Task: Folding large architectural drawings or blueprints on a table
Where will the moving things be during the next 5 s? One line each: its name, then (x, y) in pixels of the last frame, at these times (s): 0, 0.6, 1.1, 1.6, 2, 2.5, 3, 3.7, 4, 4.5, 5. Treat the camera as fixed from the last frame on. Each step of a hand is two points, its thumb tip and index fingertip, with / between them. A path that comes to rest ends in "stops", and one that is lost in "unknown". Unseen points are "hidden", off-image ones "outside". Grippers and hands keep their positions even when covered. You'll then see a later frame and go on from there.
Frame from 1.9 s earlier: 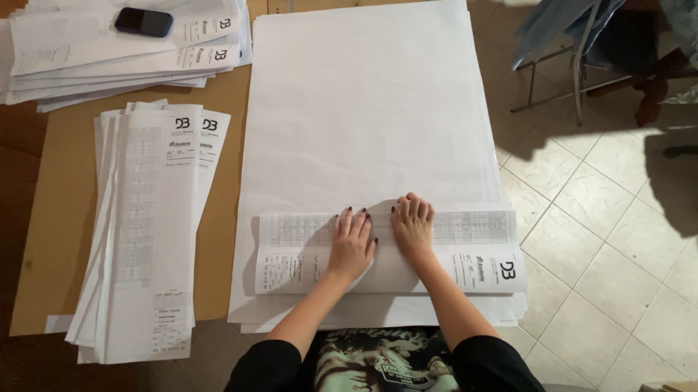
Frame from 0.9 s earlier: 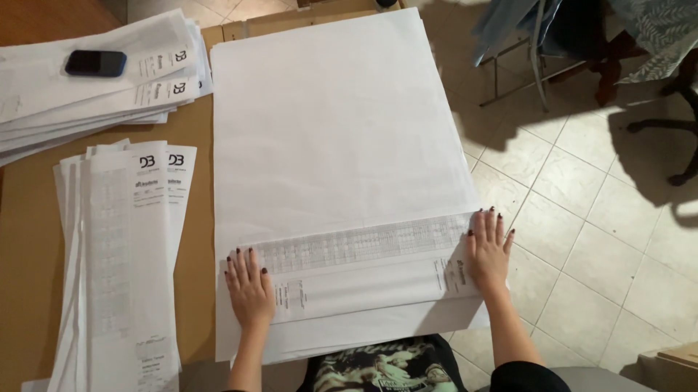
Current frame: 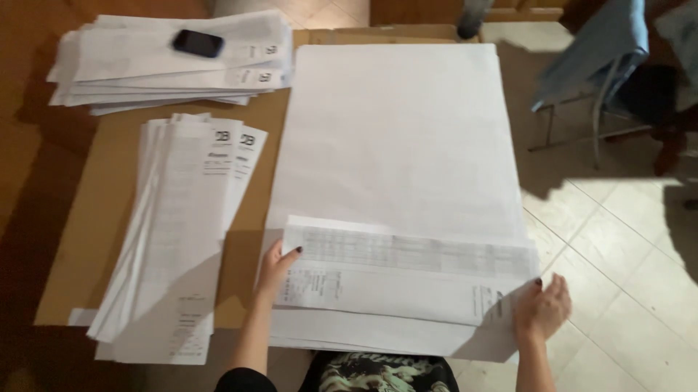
folded architectural drawing with DB logo: (406, 274) (182, 220) (158, 233) (166, 230) stops
large white architectural drawing sheet: (395, 180) (395, 180) (377, 200) (374, 202) (394, 190) (401, 173) (397, 170) stops
left hand: (298, 249)/(297, 244) (131, 364)/(122, 342) (153, 303)/(126, 292) (400, 325)/(416, 308) (393, 319)/(395, 327) (463, 318)/(477, 288) (464, 314)/(480, 291) (472, 326)/(476, 295) stops
right hand: (542, 282)/(557, 278) (497, 311)/(529, 324) (506, 317)/(517, 311) (516, 310)/(517, 293) (493, 313)/(481, 302) (492, 275)/(494, 291) (496, 273)/(500, 284) (476, 257)/(487, 236) stops

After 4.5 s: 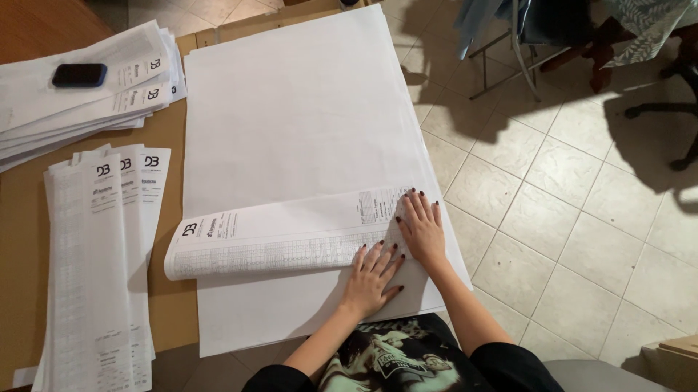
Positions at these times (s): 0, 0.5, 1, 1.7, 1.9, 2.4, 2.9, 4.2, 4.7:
large white architectural drawing sheet: (301, 158) (300, 157) (297, 153) (301, 155) (303, 154) (301, 164) (341, 213) (348, 173) (347, 177)
left hand: (403, 289)/(403, 258) (402, 288)/(401, 258) (421, 286)/(421, 252) (274, 296)/(241, 271) (225, 294)/(187, 280) (333, 270)/(342, 253) (405, 213)/(412, 204) (240, 287)/(253, 276) (276, 268)/(280, 275)
right hand: (397, 220)/(404, 197) (397, 220)/(403, 197) (410, 215)/(402, 197) (413, 218)/(404, 197) (412, 219)/(406, 196) (423, 244)/(432, 222) (359, 279)/(406, 243) (348, 269)/(328, 256) (255, 259)/(259, 257)

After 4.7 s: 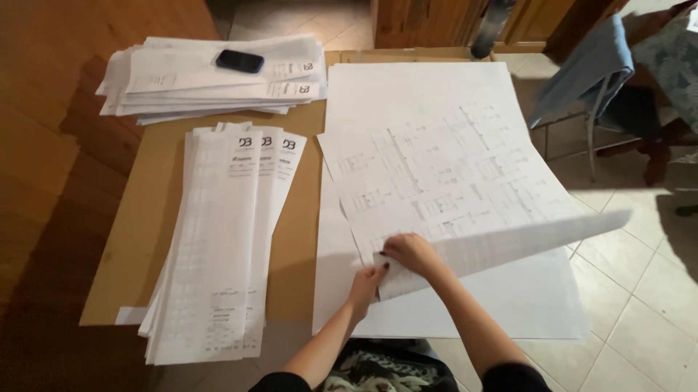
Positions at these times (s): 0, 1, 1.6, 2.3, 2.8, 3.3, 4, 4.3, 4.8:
large white architectural drawing sheet: (453, 201) (447, 181) (445, 180) (446, 180) (444, 187) stops
left hand: (389, 268)/(388, 277) (366, 280)/(367, 278) (362, 246)/(348, 227) (352, 244)/(349, 231) (349, 246)/(349, 226) (344, 229)/(346, 231) (338, 231)/(338, 233) (341, 228)/(343, 234) (341, 228)/(339, 228)
right hand: (384, 252)/(386, 251) (359, 226)/(362, 222) (356, 227)/(362, 224) (374, 271)/(373, 248) (375, 313)/(370, 287) (385, 296)/(378, 279) stops

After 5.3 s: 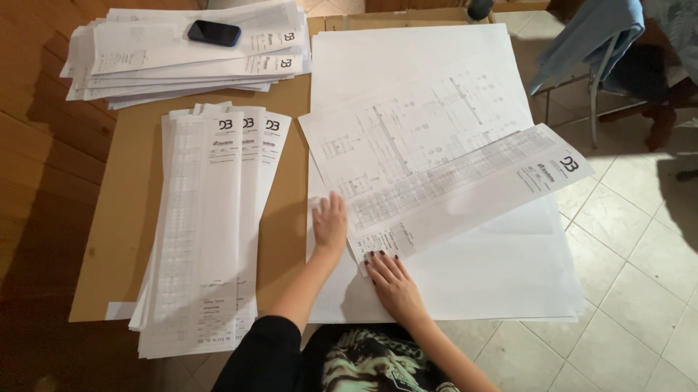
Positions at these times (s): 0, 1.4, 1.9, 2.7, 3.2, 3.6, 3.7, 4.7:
large white architectural drawing sheet: (434, 166) (437, 172) (452, 169) (424, 217) (418, 213) (398, 196) (420, 208) (406, 174)
left hand: (333, 214)/(336, 196) (434, 249)/(431, 220) (480, 217)/(496, 205) (441, 272)/(450, 263) (471, 251)/(473, 221) (442, 233)/(444, 237) (464, 231)/(462, 233) (381, 283)/(382, 265)
right hand: (376, 281)/(366, 264) (516, 223)/(527, 201) (528, 229)/(527, 211) (635, 231)/(627, 229) (549, 265)/(548, 262) (552, 278)/(551, 273) (535, 283)/(543, 271) (448, 266)/(433, 252)

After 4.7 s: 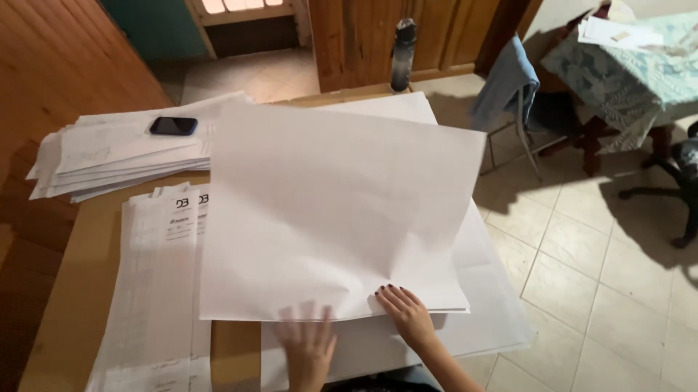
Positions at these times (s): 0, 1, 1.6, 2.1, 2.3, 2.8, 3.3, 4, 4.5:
large white architectural drawing sheet: (338, 223) (347, 282) (350, 276) (349, 276) (348, 276) (346, 278) (350, 279) (349, 279) (358, 264)
left hand: (327, 332)/(320, 312) (370, 326)/(378, 287) (364, 304)/(383, 295) (361, 309)/(385, 297) (360, 310)/(384, 298) (380, 319)/(378, 291) (369, 309)/(367, 281) (307, 323)/(302, 289) (371, 300)/(380, 294)
right hand: (392, 305)/(375, 293) (459, 282)/(475, 291) (445, 261)/(457, 244) (444, 261)/(456, 244) (444, 259)/(457, 243) (446, 264)/(456, 244) (393, 307)/(381, 278) (474, 308)/(473, 282) (477, 304)/(469, 285)

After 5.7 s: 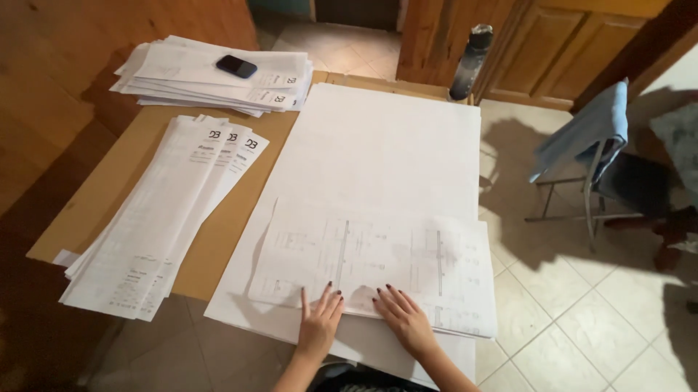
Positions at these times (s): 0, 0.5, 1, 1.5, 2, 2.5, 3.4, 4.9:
large white architectural drawing sheet: (373, 272) (366, 272) (336, 293) (335, 299) (336, 307) (338, 305) (336, 302) (343, 297)
left hand: (333, 314)/(346, 300) (324, 304)/(323, 313) (316, 272)/(318, 272) (305, 275)/(304, 276) (309, 272)/(310, 272) (308, 271)/(309, 269) (334, 308)/(332, 287) (232, 325)/(216, 321)
right hand: (389, 316)/(375, 300) (501, 347)/(494, 328) (426, 283)/(424, 275) (338, 281)/(342, 262) (338, 286)/(344, 265) (337, 284)/(343, 263) (339, 285)/(345, 261) (438, 278)/(444, 253)

